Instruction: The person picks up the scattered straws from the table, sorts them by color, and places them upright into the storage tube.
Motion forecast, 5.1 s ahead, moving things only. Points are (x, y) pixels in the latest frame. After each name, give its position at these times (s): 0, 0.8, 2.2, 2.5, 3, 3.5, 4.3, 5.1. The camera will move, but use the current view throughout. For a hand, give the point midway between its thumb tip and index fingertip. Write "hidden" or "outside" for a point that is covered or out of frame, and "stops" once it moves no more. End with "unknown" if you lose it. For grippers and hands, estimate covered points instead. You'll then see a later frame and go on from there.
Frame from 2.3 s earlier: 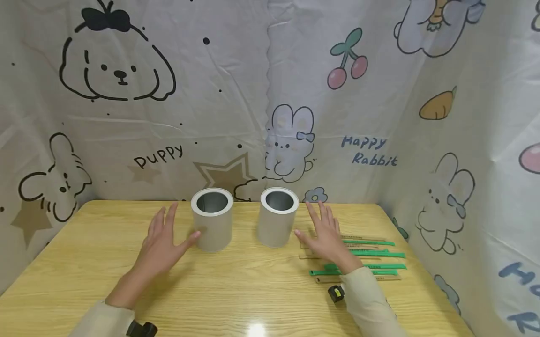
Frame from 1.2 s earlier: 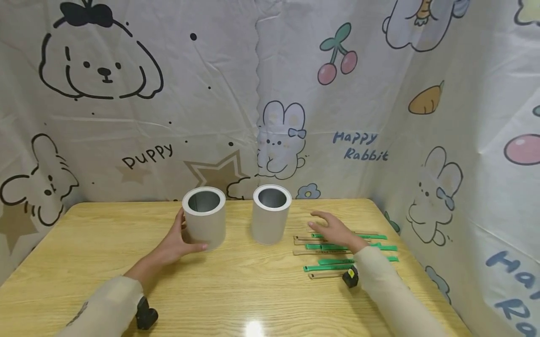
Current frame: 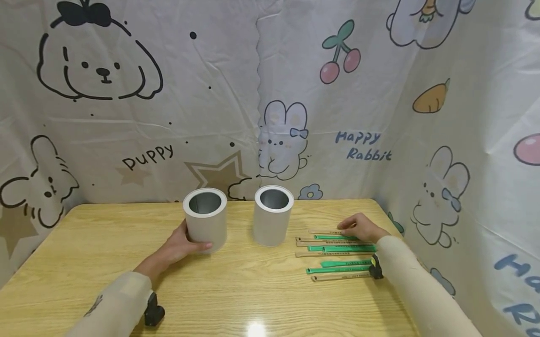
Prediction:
brown paper-wrapped straw: (342, 232) (343, 232) (253, 152) (224, 174) (223, 189) stops
brown paper-wrapped straw: (333, 241) (333, 241) (333, 241) (333, 241) (333, 241) (333, 241) (337, 242) (312, 161)
right hand: (337, 229) (338, 233) (253, 152) (224, 177) (252, 185) (323, 223) (330, 241) (307, 166)

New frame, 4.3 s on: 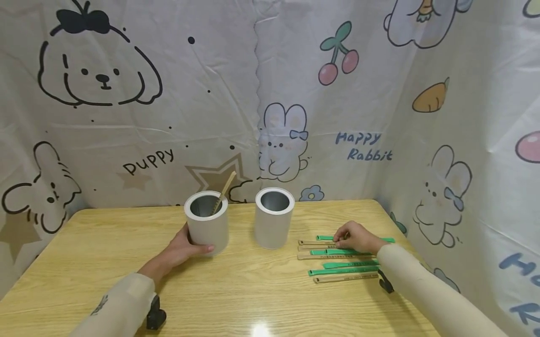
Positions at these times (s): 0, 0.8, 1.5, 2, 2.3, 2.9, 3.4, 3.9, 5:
brown paper-wrapped straw: (337, 243) (309, 163) (190, 200) stops
brown paper-wrapped straw: (337, 248) (337, 248) (337, 248) (337, 248) (337, 248) (349, 249) (328, 207) (265, 150) (192, 193)
right hand: (331, 242) (307, 167) (225, 184) (302, 213) (338, 232) (344, 245) (331, 213) (256, 173) (264, 206)

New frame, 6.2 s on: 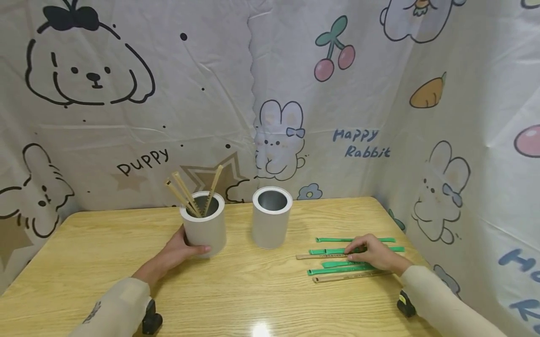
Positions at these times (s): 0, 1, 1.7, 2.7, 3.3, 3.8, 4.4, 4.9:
brown paper-wrapped straw: (338, 256) (275, 158) (195, 190) stops
brown paper-wrapped straw: (354, 276) (354, 276) (354, 276) (354, 276) (355, 277) (351, 274) (291, 177) (228, 162)
right hand: (342, 253) (270, 177) (214, 180) (331, 246) (347, 274) (345, 270) (288, 180) (232, 162)

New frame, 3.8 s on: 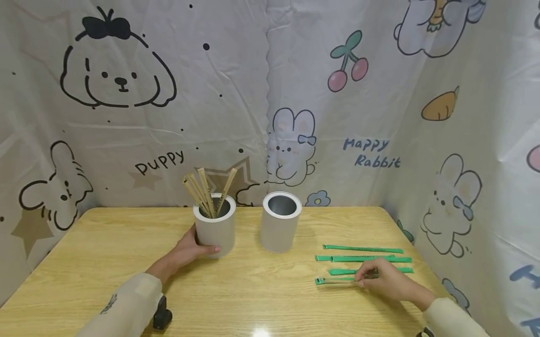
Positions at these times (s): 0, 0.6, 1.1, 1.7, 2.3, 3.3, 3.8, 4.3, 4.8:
brown paper-wrapped straw: (359, 281) (303, 182) (242, 165) (203, 194) hidden hidden hidden hidden hidden
right hand: (352, 277) (300, 185) (246, 165) (232, 187) (233, 196) (244, 223) (254, 239) (269, 246) (288, 248)

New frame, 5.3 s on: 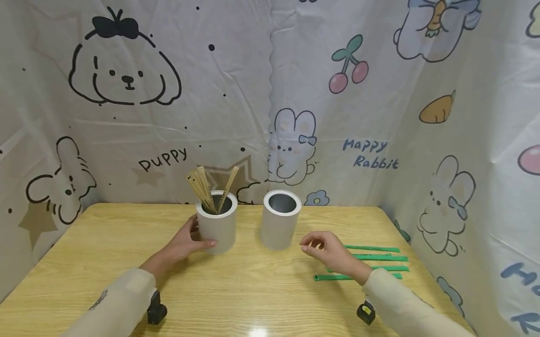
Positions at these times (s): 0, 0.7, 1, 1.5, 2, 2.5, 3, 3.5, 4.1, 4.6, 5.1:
left hand: (210, 225) (204, 224) (201, 226) (200, 228) (203, 232) (203, 231) (215, 238) (235, 243) (258, 239) (267, 225) (272, 224)
right hand: (299, 244) (312, 242) (316, 242) (324, 241) (333, 239) (339, 238) (345, 238) (349, 240) (354, 244) stops

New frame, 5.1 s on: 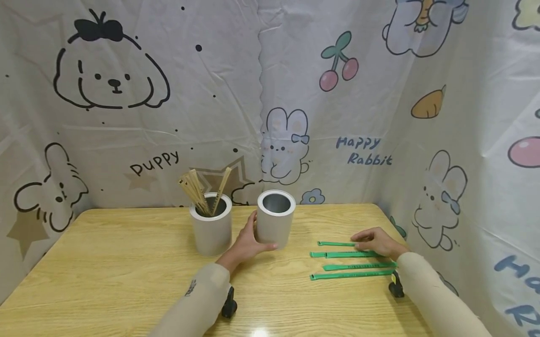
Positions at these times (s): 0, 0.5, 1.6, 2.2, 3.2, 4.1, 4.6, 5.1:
green paper-wrapped straw: (356, 244) (356, 243) (307, 160) (276, 189) stops
green paper-wrapped straw: (353, 255) (353, 255) (353, 255) (353, 255) (354, 254) (355, 242) (343, 169) (286, 188)
right hand: (350, 241) (350, 242) (304, 163) (322, 219) (356, 252) (355, 241) (334, 185) (290, 196)

